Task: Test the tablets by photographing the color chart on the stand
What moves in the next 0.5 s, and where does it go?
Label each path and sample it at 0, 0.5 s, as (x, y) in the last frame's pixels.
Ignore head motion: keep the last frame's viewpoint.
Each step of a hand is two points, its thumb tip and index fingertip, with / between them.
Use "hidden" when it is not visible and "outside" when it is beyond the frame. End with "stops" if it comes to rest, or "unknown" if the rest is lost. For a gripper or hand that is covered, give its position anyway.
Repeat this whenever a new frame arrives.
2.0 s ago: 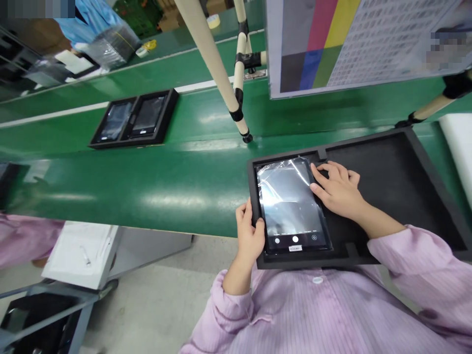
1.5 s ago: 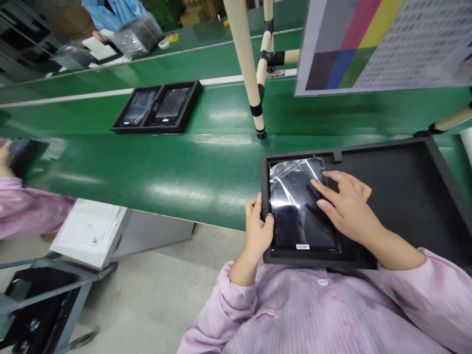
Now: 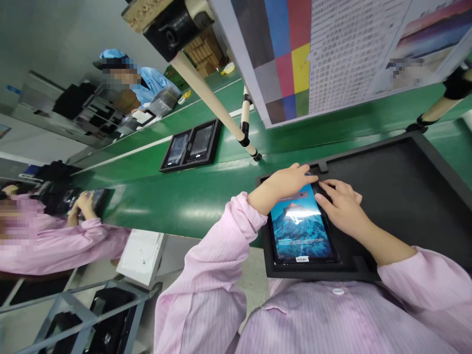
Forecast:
left hand: (301, 185)/(315, 180) (247, 228)/(248, 212)
right hand: (317, 192)/(314, 184) (297, 222)/(286, 210)

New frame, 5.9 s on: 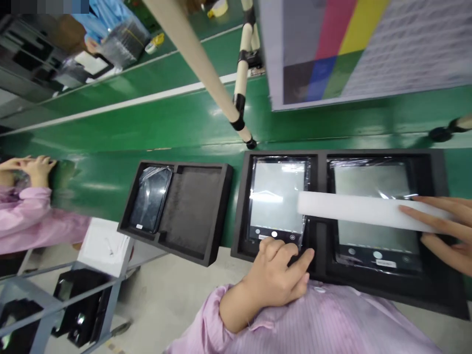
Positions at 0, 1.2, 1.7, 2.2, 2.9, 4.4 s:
black foam tray with two tablets: (343, 224) (343, 224) (343, 224) (341, 221) outside outside
film-covered black tablet: (278, 201) (278, 201) (278, 201) (278, 201) (297, 203) (369, 240)
white foam strip: (372, 211) hidden hidden outside stops
left hand: (305, 270)/(311, 252) (290, 268)/(297, 248) (282, 256)/(278, 234) (258, 248)/(250, 238) (258, 331)/(251, 259) (273, 329)/(268, 241)

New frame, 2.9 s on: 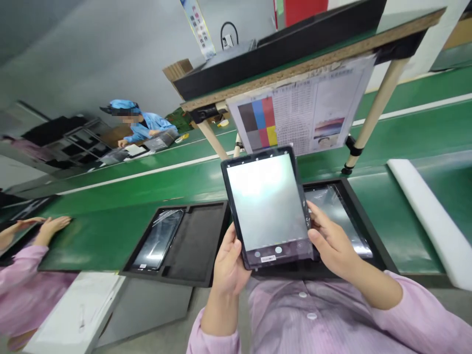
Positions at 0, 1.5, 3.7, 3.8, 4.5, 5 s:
film-covered black tablet: (267, 207) (286, 203) (243, 233) stops
film-covered black tablet: (339, 221) hidden (314, 195) (313, 186) (301, 185) (298, 188)
left hand: (241, 238)/(239, 220) (246, 231)/(246, 211) (300, 254)/(263, 206) (300, 251)/(251, 207) (299, 240)/(245, 215) (286, 243)/(248, 216)
right hand: (308, 226)/(299, 201) (343, 220)/(321, 180) unknown

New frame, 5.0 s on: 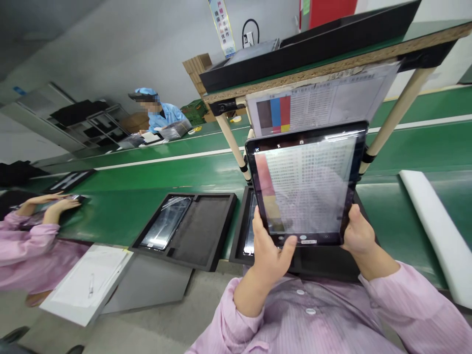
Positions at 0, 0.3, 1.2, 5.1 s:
film-covered black tablet: (307, 187) (302, 206) (331, 219) hidden
left hand: (291, 236)/(256, 207) (262, 219)/(263, 207) (301, 221)/(300, 211) (329, 250)/(331, 240)
right hand: (350, 201)/(312, 195) (368, 210)/(342, 172) (343, 220)/(332, 216) unknown

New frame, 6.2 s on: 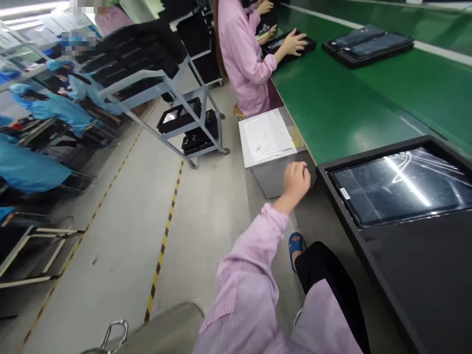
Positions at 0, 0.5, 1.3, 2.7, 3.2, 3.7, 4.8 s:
black foam tray with one tablet: (420, 236) (420, 236) (420, 236) (420, 236) (420, 236) (420, 236) outside
film-covered black tablet: (402, 185) (402, 185) (402, 185) (402, 185) (402, 185) (402, 185) outside
yellow label sheet: (296, 139) (291, 150) hidden (285, 147) (282, 138) stops
silver pen: (260, 144) (260, 144) (260, 144) (260, 144) (259, 141) (404, 265) hidden
left hand: (305, 172)/(308, 168) (313, 157)/(309, 153) unknown

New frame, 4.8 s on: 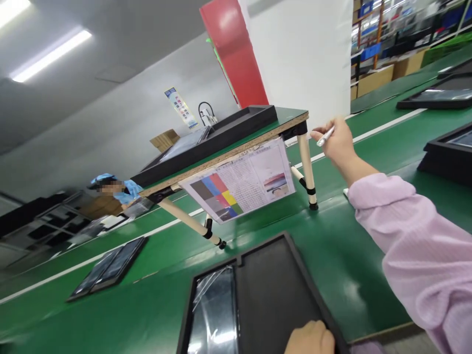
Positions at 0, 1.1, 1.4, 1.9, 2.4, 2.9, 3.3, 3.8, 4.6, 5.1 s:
black foam tray with one tablet: (254, 305) (285, 277) (282, 280) (279, 275) stops
film-covered black tablet: (212, 317) (258, 297) (257, 296) (258, 293) (261, 291) stops
silver pen: (326, 136) (272, 278) (271, 288) (281, 276) (284, 291) (281, 289) (281, 293) (280, 289) stops
left hand: (332, 332)/(331, 341) (220, 327)/(221, 323) (227, 328)/(225, 319) (232, 328)/(233, 320) (246, 339)/(254, 311) (242, 339)/(252, 321) (240, 336)/(250, 320) stops
right hand: (307, 134)/(326, 130) (255, 287)/(262, 281) (253, 287)/(261, 284) (262, 279)/(276, 284) (247, 281)/(259, 287) (250, 284)/(259, 295) (251, 284)/(259, 295) (251, 284)/(260, 296) stops

